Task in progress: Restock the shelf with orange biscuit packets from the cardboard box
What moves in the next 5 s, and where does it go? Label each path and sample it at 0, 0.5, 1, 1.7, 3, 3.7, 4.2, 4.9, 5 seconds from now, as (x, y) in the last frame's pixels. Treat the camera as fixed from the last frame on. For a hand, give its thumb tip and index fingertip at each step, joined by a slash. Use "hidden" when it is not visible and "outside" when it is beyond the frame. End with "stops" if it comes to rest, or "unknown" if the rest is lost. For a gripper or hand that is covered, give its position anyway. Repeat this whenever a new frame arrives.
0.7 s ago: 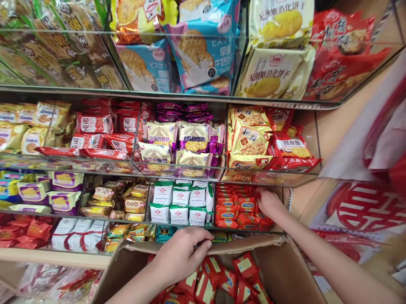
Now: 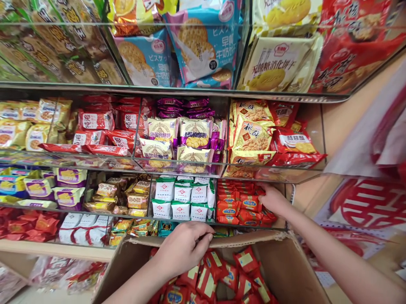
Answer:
orange-red biscuit packet: hidden hidden hidden hidden hidden (212, 282) (214, 244) (269, 216) (275, 212)
left hand: (209, 236)/(216, 237) (209, 236)/(216, 236) (209, 235)/(216, 237) (209, 235)/(217, 237) (209, 236)/(217, 237) (211, 251)/(219, 244) (211, 246)/(213, 238) (215, 241)/(213, 239) (215, 242)/(214, 240)
right hand: (263, 194)/(254, 185) (265, 192)/(260, 196) (266, 191)/(262, 193) (267, 193)/(263, 198) outside/(213, 303) (220, 281)/(214, 276) (225, 244)/(221, 239) unknown

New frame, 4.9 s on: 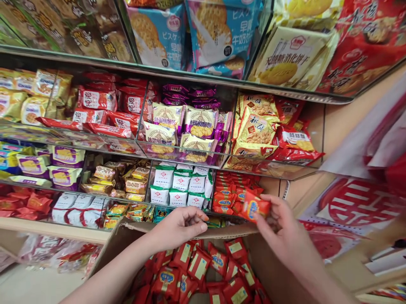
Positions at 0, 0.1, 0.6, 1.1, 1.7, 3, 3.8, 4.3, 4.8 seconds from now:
orange-red biscuit packet: hidden hidden hidden hidden hidden (215, 300) (206, 216) (205, 210) (203, 211)
left hand: (210, 226)/(208, 224) (210, 226)/(208, 225) (206, 228)/(207, 228) (206, 228)/(206, 229) (205, 226)/(206, 228) (208, 231)/(208, 231) (205, 223)/(210, 215) (205, 216)/(207, 208) (197, 219)/(202, 202)

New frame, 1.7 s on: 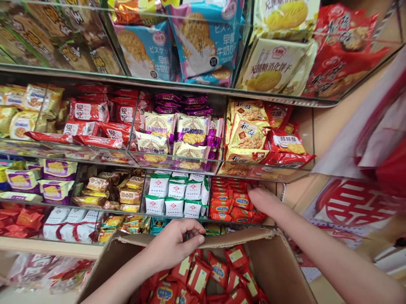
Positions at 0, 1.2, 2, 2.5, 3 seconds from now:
orange-red biscuit packet: hidden outside (203, 226) (202, 220) (200, 221)
left hand: (203, 237)/(204, 239) (205, 242)/(206, 242) (202, 234)/(207, 225) (202, 227)/(204, 217) (193, 230)/(198, 211)
right hand: (256, 193)/(250, 191) outside (242, 214)/(239, 215) (238, 214)/(238, 219) (200, 223)/(204, 212)

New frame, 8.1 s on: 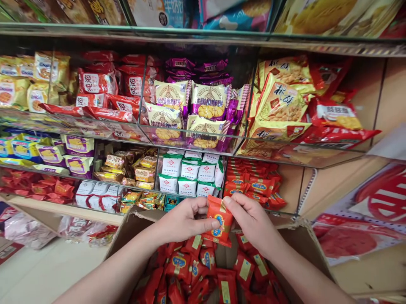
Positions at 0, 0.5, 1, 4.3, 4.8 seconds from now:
orange-red biscuit packet: (218, 222) (216, 214) (218, 207) hidden hidden
left hand: (222, 223)/(226, 216) (213, 201)/(207, 204) (209, 197)/(209, 200) (218, 204)/(217, 207) (221, 206)/(218, 208)
right hand: (225, 197)/(237, 214) (213, 220)/(217, 205) (222, 207)/(225, 197) unknown

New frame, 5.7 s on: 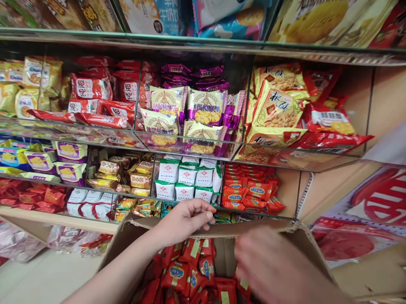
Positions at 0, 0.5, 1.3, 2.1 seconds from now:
orange-red biscuit packet: (244, 285) (233, 259) (216, 216) (214, 215)
left hand: (217, 215)/(214, 216) (213, 215)/(213, 215) (215, 219)/(217, 214) (210, 214)/(208, 200)
right hand: (236, 269)/(232, 262) (229, 280)/(223, 275) (216, 223)/(215, 211) (223, 220)/(218, 206)

